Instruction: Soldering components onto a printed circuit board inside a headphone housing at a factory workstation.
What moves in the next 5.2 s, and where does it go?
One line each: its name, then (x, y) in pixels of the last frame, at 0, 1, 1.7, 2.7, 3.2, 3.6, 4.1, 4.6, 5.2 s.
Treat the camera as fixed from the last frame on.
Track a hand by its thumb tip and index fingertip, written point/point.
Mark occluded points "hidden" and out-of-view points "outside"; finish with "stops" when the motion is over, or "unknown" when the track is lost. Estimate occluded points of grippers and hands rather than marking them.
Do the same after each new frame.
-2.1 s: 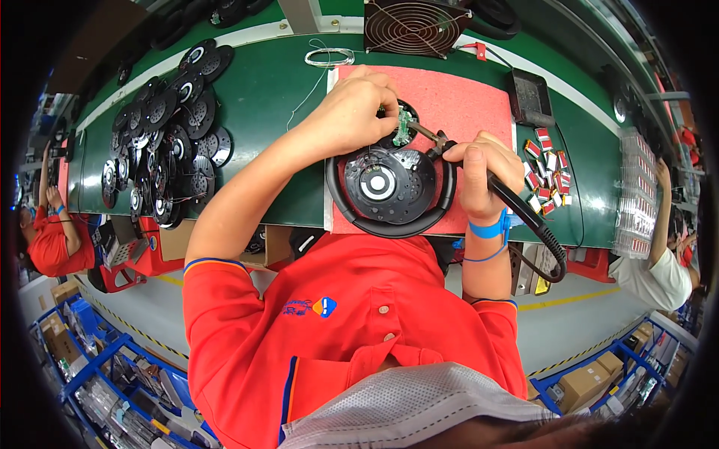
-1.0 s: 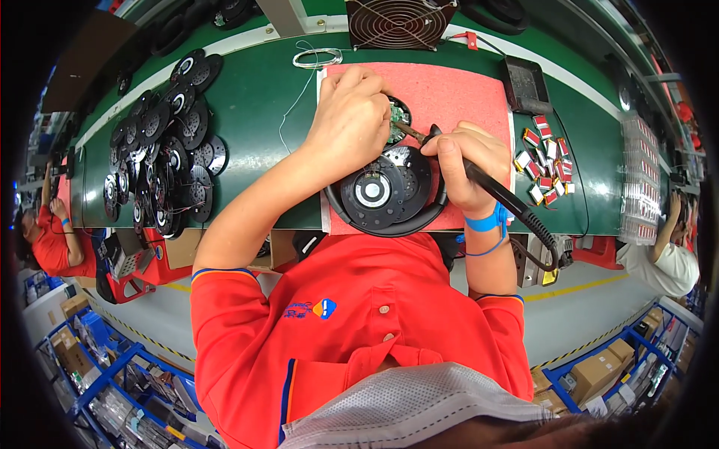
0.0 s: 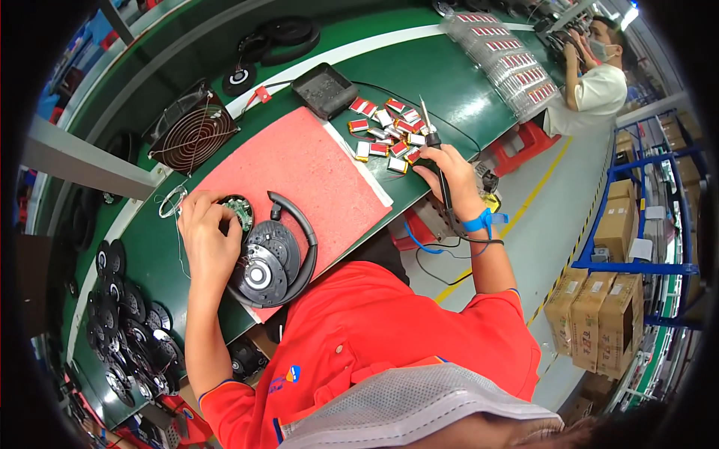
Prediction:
black-handled soldering iron: (437, 159) (244, 189) (263, 175) (281, 215) (288, 222) (289, 221) (288, 222) (292, 219) (293, 216)
small red and silver battery: (413, 156) (223, 199) (231, 212) (232, 228) (226, 228) stops
left hand: (229, 221)/(227, 221) (223, 215)/(212, 192) (232, 212)/(234, 209) (234, 234)/(232, 235) (226, 230)/(225, 231) (230, 231)/(227, 228) stops
right hand: (421, 169)/(425, 155) (228, 206)/(215, 195) (244, 201)/(235, 181) (274, 227)/(274, 204) (253, 225)/(271, 222) (251, 225)/(269, 223) (251, 226)/(269, 223) (253, 218)/(271, 219) (256, 219)/(271, 220)

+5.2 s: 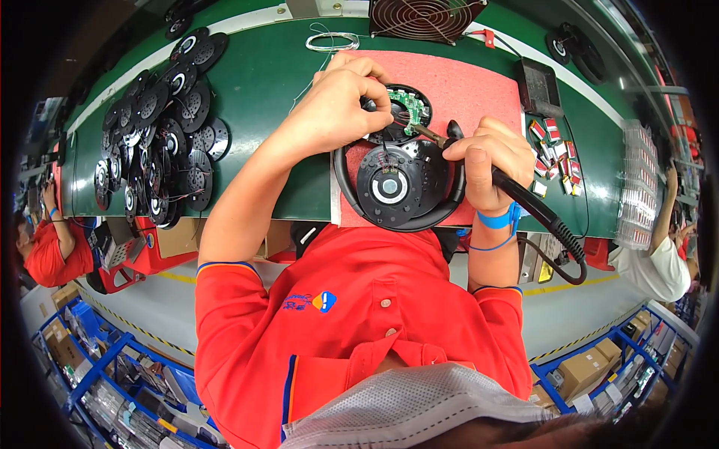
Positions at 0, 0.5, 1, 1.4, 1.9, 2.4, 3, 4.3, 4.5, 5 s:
black-handled soldering iron: (492, 174) (489, 173) (493, 175) (473, 213) (590, 167) (576, 49) (523, 134) (478, 184) (479, 191) (493, 132)
black headphones with exposed circuit board: (399, 164) (399, 164) (399, 164) (397, 164) (538, 93) (549, 8) (557, 22) hidden hidden hidden
black headphones with exposed circuit board: hidden hidden hidden hidden outside outside (387, 139) (396, 159) stops
round black speaker plate: (390, 186) (390, 186) (390, 186) (389, 185) (532, 103) (549, 13) hidden hidden hidden hidden
round black speaker plate: hidden hidden hidden hidden hidden hidden hidden (179, 86) (164, 95) (367, 178)
small red and silver battery: (368, 106) (368, 104) (369, 103) (372, 104) (523, 35) hidden hidden hidden hidden hidden
left hand: (384, 120)/(379, 116) (383, 119)/(379, 115) (385, 117)/(381, 115) (383, 115)/(380, 111) outside outside (326, 156)/(330, 142) (188, 98)/(187, 94) (165, 75)/(164, 77) (398, 130)/(392, 131)
right hand: (467, 145)/(456, 152) (452, 142)/(454, 154) (464, 144)/(457, 155) (432, 235)/(447, 211) (550, 171)/(570, 168) (561, 42)/(570, 31) (496, 150)/(504, 133) (437, 212)/(457, 180) (437, 219)/(457, 182) (442, 135)/(464, 107)

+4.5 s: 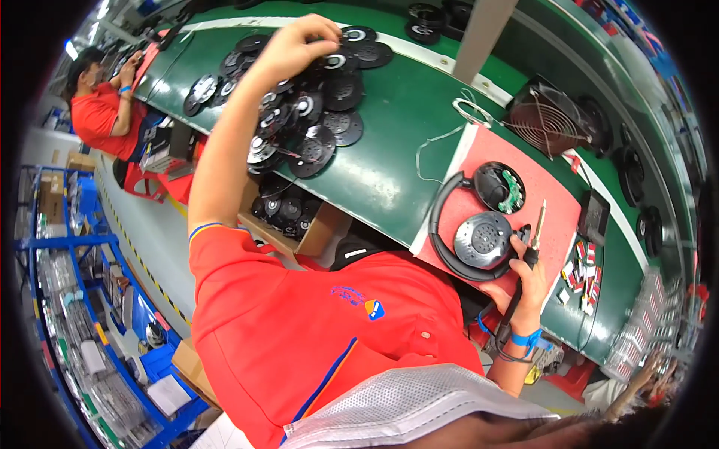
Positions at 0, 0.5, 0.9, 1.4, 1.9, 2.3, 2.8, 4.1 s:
black-handled soldering iron: (525, 275) (557, 233) (560, 227) (556, 225) (560, 234) (540, 223) (558, 231) (548, 258)
round black speaker plate: (318, 62) (465, 227) (477, 235) (480, 225) (489, 239) (482, 233) (471, 231) (473, 232)
left hand: (331, 46)/(328, 47) (499, 203)/(494, 202) (517, 221)/(511, 222) (517, 204)/(516, 206) (525, 217)/(521, 222) (508, 203)/(505, 202) (496, 185)/(495, 181) (493, 190)/(491, 184)
right hand: (482, 285)/(513, 261) (522, 221)/(546, 207) (527, 214)/(549, 204) (524, 213)/(547, 203) (526, 223)/(551, 214) (513, 210)/(530, 200) (534, 214)/(550, 203) (545, 229)/(533, 229)

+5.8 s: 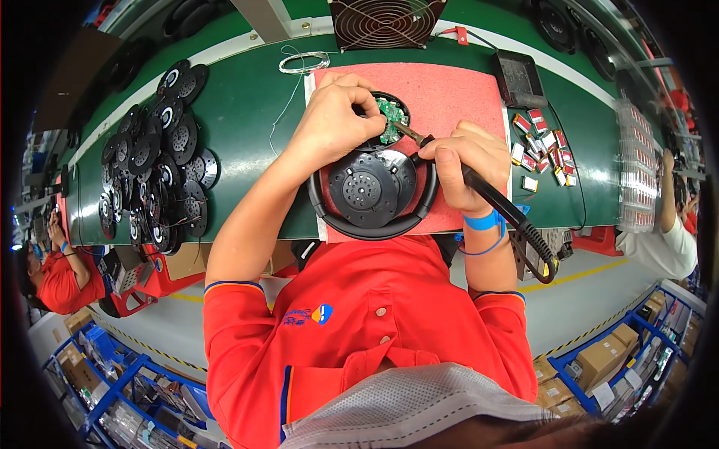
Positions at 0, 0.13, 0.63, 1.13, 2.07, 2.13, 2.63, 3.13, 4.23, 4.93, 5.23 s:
black-handled soldering iron: (466, 173) (467, 173) (466, 174) (466, 173) (466, 173) (465, 174) (466, 174) (466, 178) (470, 177) (467, 179) (550, 193)
right hand: (437, 144)/(431, 150) (438, 146)/(432, 151) (437, 145)/(432, 150) (437, 144)/(432, 149) (441, 143)/(432, 151) (440, 143)/(431, 151) (438, 143)/(433, 151) (439, 146)/(432, 154) (444, 147)/(437, 155) (445, 148)/(437, 154) (540, 186)/(537, 168)

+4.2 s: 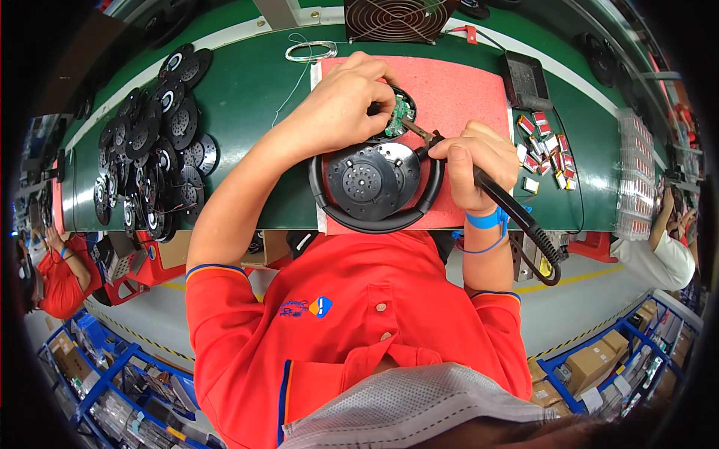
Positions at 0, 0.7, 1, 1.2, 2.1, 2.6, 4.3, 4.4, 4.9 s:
black-handled soldering iron: (475, 174) (472, 175) (552, 195) (546, 217) (448, 120) (464, 110) (474, 172) stops
small red and silver battery: (530, 185) (530, 185) (530, 185) (530, 185) (387, 101) (371, 116) (355, 111) stops
left hand: (382, 114)/(376, 113) (386, 113)/(380, 112) (375, 113)/(371, 109) (378, 111)/(375, 106) (393, 103)/(410, 82) (394, 100)/(394, 100) (368, 113)/(366, 112) stops
right hand: (451, 142)/(442, 150) (451, 143)/(442, 149) (543, 187)/(540, 170) (522, 207)/(540, 200) (411, 109)/(416, 97) (412, 106)/(433, 86) (447, 139)/(438, 148) stops

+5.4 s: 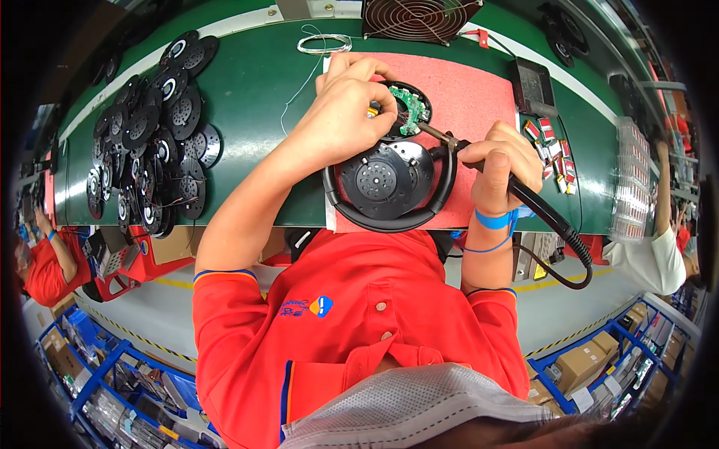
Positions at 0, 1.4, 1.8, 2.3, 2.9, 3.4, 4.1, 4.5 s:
black-handled soldering iron: (507, 177) (491, 176) (508, 186) (507, 221) (488, 183) (499, 191) (509, 221) (593, 82)
black headphones with exposed circuit board: (390, 163) (390, 163) (390, 163) (390, 163) (390, 163) (390, 163) (446, 146) (569, 43)
round black speaker plate: (376, 181) (376, 181) (376, 181) (376, 181) (376, 181) (376, 181) (433, 161) (570, 42)
small red and silver battery: (374, 110) hidden hidden hidden hidden hidden (438, 95) hidden
left hand: (385, 115)/(385, 114) (392, 121)/(390, 118) (391, 121)/(390, 117) (390, 118)/(389, 116) (393, 120)/(390, 119) (393, 120)/(391, 117) (460, 7)/(455, 5) outside
right hand: (495, 147)/(468, 151) (467, 142)/(453, 152) (496, 162)/(470, 144) (510, 234)/(482, 185) (466, 153)/(447, 154) (483, 169)/(461, 162) (480, 221)/(493, 222) (576, 78)/(590, 70)

